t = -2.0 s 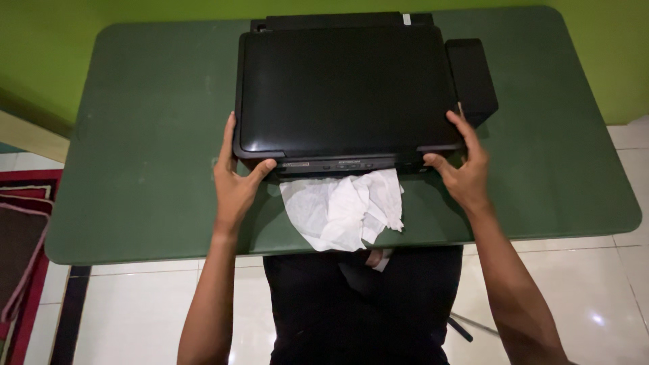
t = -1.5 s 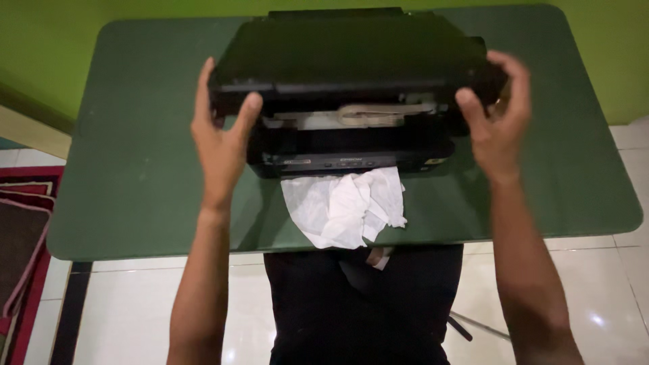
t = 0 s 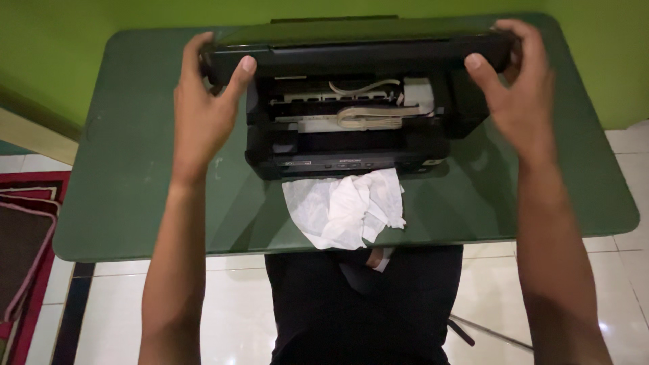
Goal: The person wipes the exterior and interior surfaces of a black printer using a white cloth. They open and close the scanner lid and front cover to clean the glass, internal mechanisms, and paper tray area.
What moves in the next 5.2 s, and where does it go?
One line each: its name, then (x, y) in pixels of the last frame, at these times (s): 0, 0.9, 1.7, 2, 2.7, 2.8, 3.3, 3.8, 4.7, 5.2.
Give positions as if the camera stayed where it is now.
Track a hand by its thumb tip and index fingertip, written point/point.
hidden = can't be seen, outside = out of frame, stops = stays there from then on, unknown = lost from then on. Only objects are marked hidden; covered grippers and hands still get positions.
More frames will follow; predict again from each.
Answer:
white cloth: (345, 208) (337, 201) (249, 143) (272, 143) (239, 114) (235, 106) (287, 98) (286, 99) (316, 96) (284, 96)
left hand: (252, 62)/(211, 33) (232, 156)/(245, 143) (241, 168)/(250, 155) (242, 166)/(251, 149) (232, 154)/(245, 137) (231, 155)/(244, 133) (238, 155)/(244, 132) stops
right hand: (470, 62)/(500, 26) (351, 205)/(357, 200) (249, 163)/(241, 146) (281, 159)/(270, 141) (251, 122)/(239, 107) (244, 104)/(242, 87) (289, 94)/(291, 89) (290, 107)/(282, 94) (323, 103)/(322, 86) (286, 87)/(287, 76)

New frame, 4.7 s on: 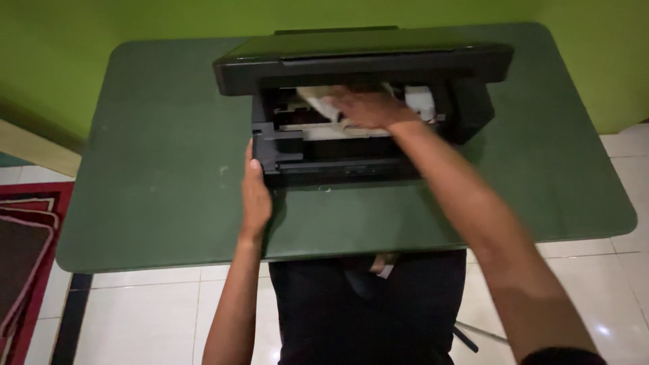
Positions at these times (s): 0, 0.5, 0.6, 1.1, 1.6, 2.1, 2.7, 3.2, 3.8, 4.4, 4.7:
white cloth: (327, 101) (296, 102) (330, 100) (408, 95) (415, 99) (414, 98) (442, 117) (438, 121) (301, 148) (271, 145) (250, 117)
left hand: (253, 160)/(256, 138) (254, 159)/(257, 138) (254, 159)/(257, 137) (255, 160)/(259, 137) (257, 159)/(260, 136) (255, 160)/(259, 137) (257, 160)/(259, 137) (256, 159)/(259, 137) (254, 165)/(262, 150) (237, 165)/(255, 149) (237, 166)/(256, 139)
right hand: (333, 109)/(331, 92) (298, 94)/(298, 83) (332, 92)/(333, 85) (401, 90)/(408, 87) (416, 78)/(421, 82) (424, 87)/(419, 81) (453, 149)/(440, 139) (441, 154)/(429, 141) (296, 187)/(276, 166) (272, 146)/(250, 146) (255, 129)/(238, 109)

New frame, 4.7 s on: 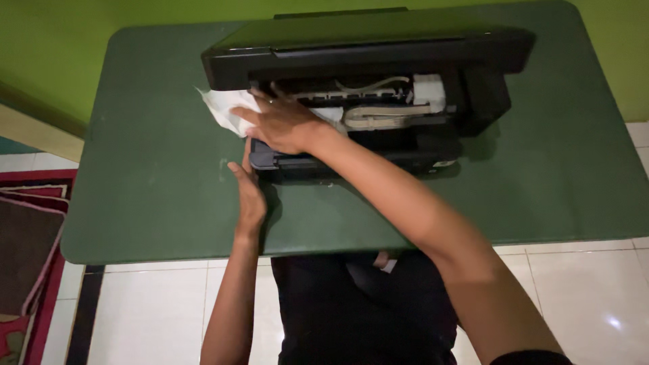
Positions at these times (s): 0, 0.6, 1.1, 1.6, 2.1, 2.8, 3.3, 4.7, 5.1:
white cloth: (243, 112) (281, 101) (387, 95) (627, 92) (375, 51) (328, 84) (442, 81) (459, 75) (471, 91)
left hand: (229, 164)/(251, 134) (234, 166)/(252, 134) (232, 157)/(254, 131) (206, 88)/(205, 52) (201, 84)/(216, 37) (196, 85)/(216, 35) (204, 84)/(222, 33) stops
right hand: (249, 124)/(231, 103) (260, 97)/(254, 84) (409, 93)/(402, 78) (617, 104)/(640, 61) (351, 118)/(360, 66) (333, 122)/(317, 84) (444, 122)/(447, 64) (434, 122)/(461, 75) (424, 112)/(474, 76)

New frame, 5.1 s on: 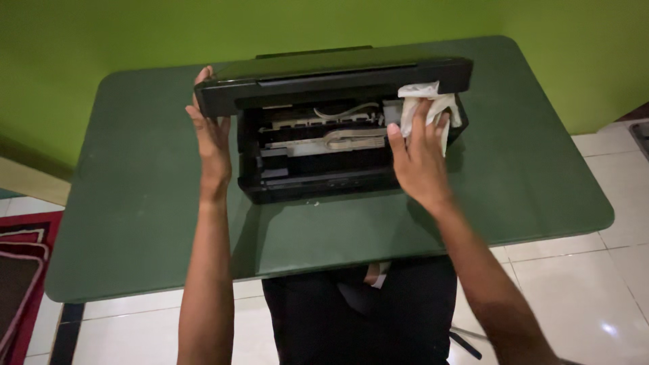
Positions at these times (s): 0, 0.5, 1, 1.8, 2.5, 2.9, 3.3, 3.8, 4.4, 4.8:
white cloth: (428, 108) (386, 118) (363, 127) (351, 120) (223, 94) (434, 71) (432, 129) (341, 217) (345, 215) (347, 219)
left hand: (190, 113)/(203, 72) (192, 115)/(205, 73) (189, 112)/(203, 70) (188, 110)/(203, 69) (180, 112)/(198, 76) (189, 116)/(200, 73) (187, 118)/(195, 77) (341, 239)/(337, 214) (333, 243)/(335, 209) (230, 92)/(176, 64)
right hand: (390, 129)/(429, 96) (447, 106)/(438, 87) (413, 117)/(415, 117) (370, 142)/(388, 99) (253, 135)/(237, 113) (426, 103)/(416, 79) (455, 174)/(444, 152) (367, 228)/(355, 217) (369, 251)/(355, 213) (458, 69)/(481, 31)

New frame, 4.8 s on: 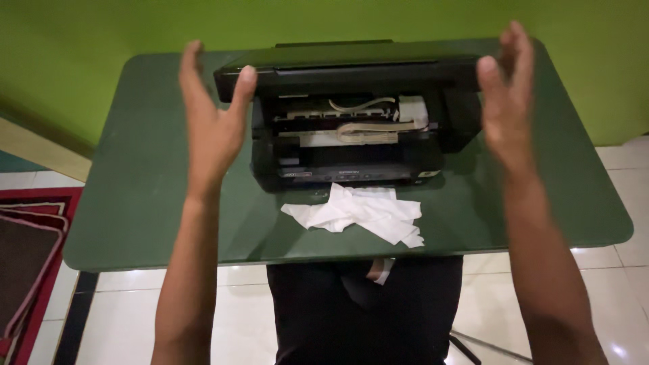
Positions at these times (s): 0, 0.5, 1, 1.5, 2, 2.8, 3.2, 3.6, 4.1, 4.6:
black printer: (353, 120) (355, 115) (349, 117) (350, 118) (350, 117) (348, 104) (347, 91) stops
left hand: (251, 76)/(199, 44) (266, 89)/(236, 69) (273, 141)/(225, 106) (283, 163)/(232, 120) (287, 172)/(239, 130) (288, 153)/(245, 119) (289, 135)/(246, 104) (289, 133)/(246, 106) (288, 130)/(289, 113) (289, 131)/(290, 114)
right hand: (487, 67)/(515, 28) (459, 82)/(471, 67) (442, 134)/(459, 102) (431, 157)/(451, 118) (426, 167)/(444, 130) (420, 146)/(445, 117) (416, 128)/(441, 98) (368, 178)/(360, 169) (361, 163)/(347, 149) (362, 185)/(348, 174)

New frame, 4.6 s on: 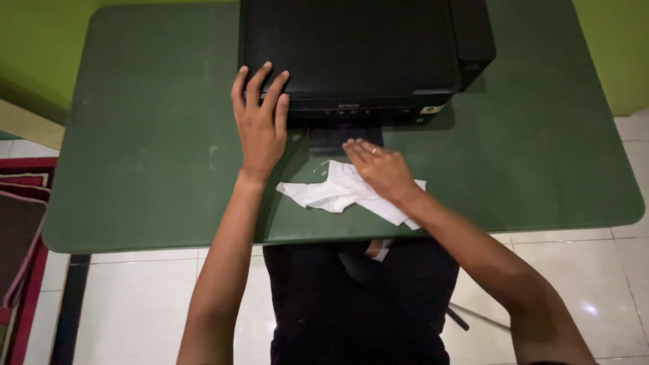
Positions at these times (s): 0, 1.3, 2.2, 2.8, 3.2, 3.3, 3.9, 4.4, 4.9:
white cloth: (351, 191) (344, 204) (343, 141) (353, 123) (334, 123) (334, 123) (365, 124) (337, 140) (380, 136)
left hand: (285, 96)/(286, 76) (321, 166)/(327, 157) (310, 168)/(302, 151) (309, 169)/(297, 162) (309, 170)/(295, 172) (308, 170)/(295, 173) (309, 170)/(297, 173) (318, 182)/(295, 178) (317, 183)/(292, 180)
right hand: (364, 156)/(348, 145) (349, 216)/(341, 192) (341, 165)/(338, 140) (348, 142)/(344, 116) (295, 141)/(296, 112) (295, 139)/(297, 112) (315, 133)/(328, 117) (318, 169)/(307, 141) (363, 156)/(356, 129)

